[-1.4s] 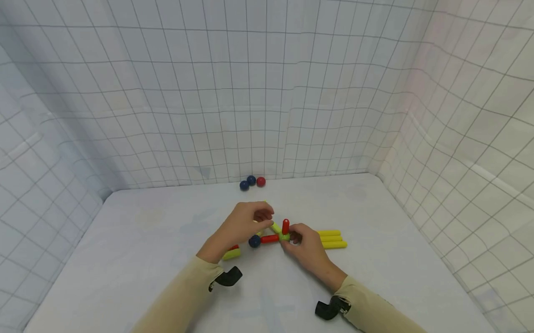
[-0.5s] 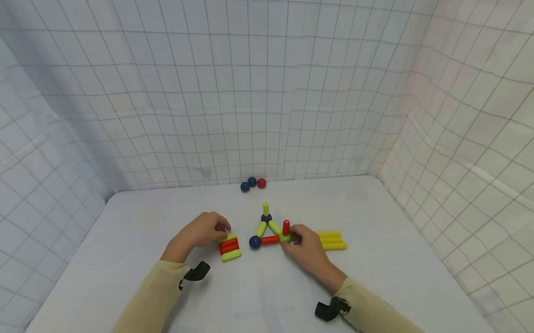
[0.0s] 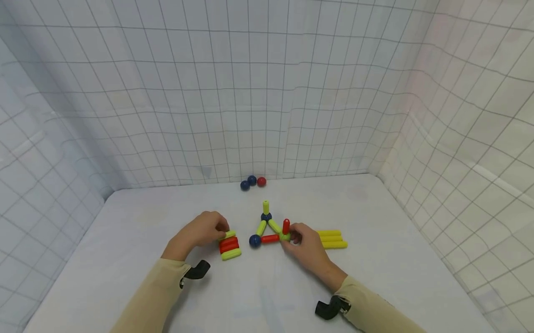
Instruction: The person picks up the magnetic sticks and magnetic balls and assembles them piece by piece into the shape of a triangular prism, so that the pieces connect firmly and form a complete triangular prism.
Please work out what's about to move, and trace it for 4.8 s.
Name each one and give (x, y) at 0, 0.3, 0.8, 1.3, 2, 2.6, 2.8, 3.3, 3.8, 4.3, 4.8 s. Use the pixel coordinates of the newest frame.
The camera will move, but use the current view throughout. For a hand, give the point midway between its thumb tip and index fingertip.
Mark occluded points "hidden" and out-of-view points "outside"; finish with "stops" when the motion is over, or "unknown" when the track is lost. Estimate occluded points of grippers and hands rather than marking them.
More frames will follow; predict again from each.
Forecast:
short lime-green magnetic stick: (229, 235) (226, 233) (232, 220) (250, 224) (254, 229) stops
dark blue magnetic ball: (244, 185) (244, 185) (244, 185) (244, 185) (244, 185) (244, 185) (244, 185) (244, 185) (245, 190) (248, 190) (259, 183)
left hand: (219, 234) (216, 234) (223, 223) (242, 226) (247, 231) (233, 200) (230, 183) (235, 184) (237, 190) (240, 191) (250, 184)

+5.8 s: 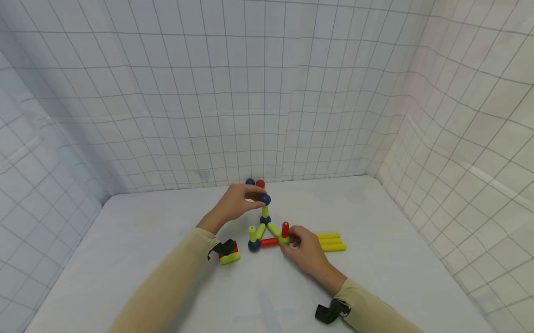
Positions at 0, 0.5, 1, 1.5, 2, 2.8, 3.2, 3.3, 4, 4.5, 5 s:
dark blue magnetic ball: (250, 181) (250, 181) (250, 181) (250, 181) (249, 186) (246, 191) (245, 188) (245, 187) (257, 202) (250, 221) (254, 224)
left hand: (257, 200) (257, 199) (247, 178) (240, 180) (241, 186) (240, 190) (237, 188) (237, 188) (249, 204) (243, 221) (246, 224)

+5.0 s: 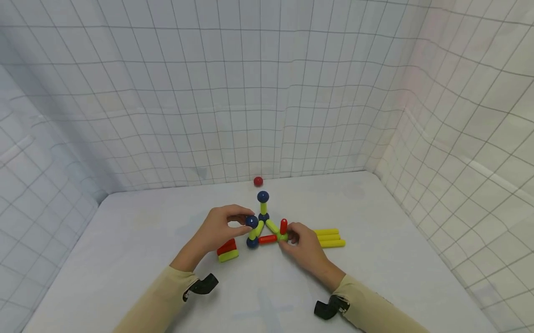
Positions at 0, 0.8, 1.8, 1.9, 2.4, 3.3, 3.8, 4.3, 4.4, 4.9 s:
red magnetic ball: (258, 181) (258, 181) (258, 181) (258, 181) (258, 181) (258, 182) (265, 185) (274, 182) (276, 181) (281, 185)
left hand: (244, 222) (245, 241) stops
right hand: (273, 238) (272, 237) (274, 190) (271, 185) (259, 176) (250, 183) (255, 186) (264, 182) (266, 181) (273, 184)

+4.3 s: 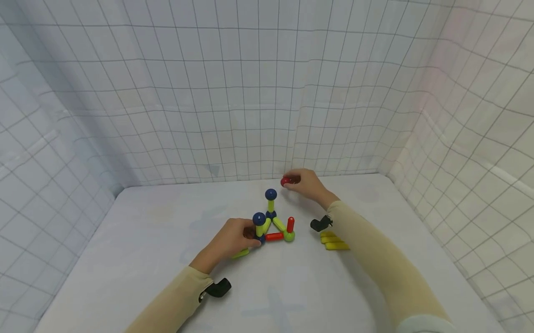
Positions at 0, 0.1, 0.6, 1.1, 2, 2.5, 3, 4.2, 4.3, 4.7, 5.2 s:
red magnetic ball: (285, 181) (287, 181) (293, 185) (294, 198) (292, 211) stops
right hand: (275, 181) (278, 181) (285, 184) (286, 198) (284, 212) (284, 213) (282, 215) (312, 203) (314, 205) (322, 225) (324, 232)

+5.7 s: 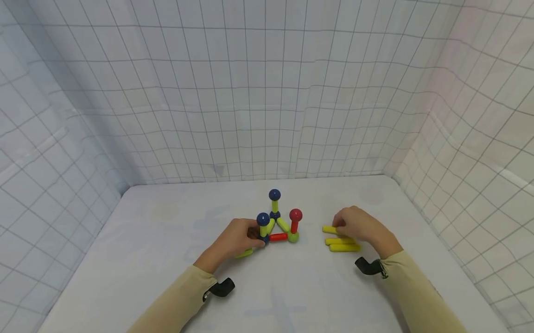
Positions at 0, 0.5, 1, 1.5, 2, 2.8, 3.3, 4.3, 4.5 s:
long yellow magnetic stick: (333, 229) (330, 228) (330, 229) (327, 205) (303, 187) (278, 208) (280, 224) stops
right hand: (326, 230) (323, 229) (321, 229) (319, 208) (296, 191) (270, 211) (269, 223) stops

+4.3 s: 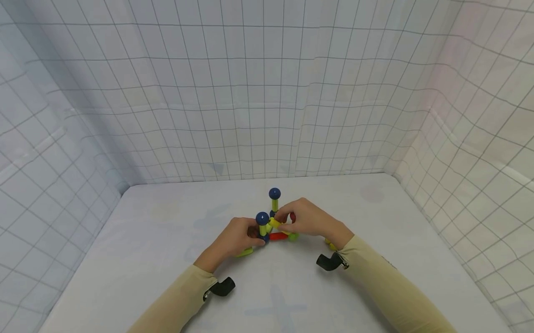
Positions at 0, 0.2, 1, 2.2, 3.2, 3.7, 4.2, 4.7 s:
short red magnetic stick: hidden hidden (240, 240) (242, 236) (261, 201) (281, 210) (279, 213) (280, 216)
left hand: (257, 238) (257, 239) (241, 225) (232, 236) (252, 204) (272, 211) (271, 215) (272, 218)
right hand: (268, 226) (268, 226) (281, 209) (285, 235) stops

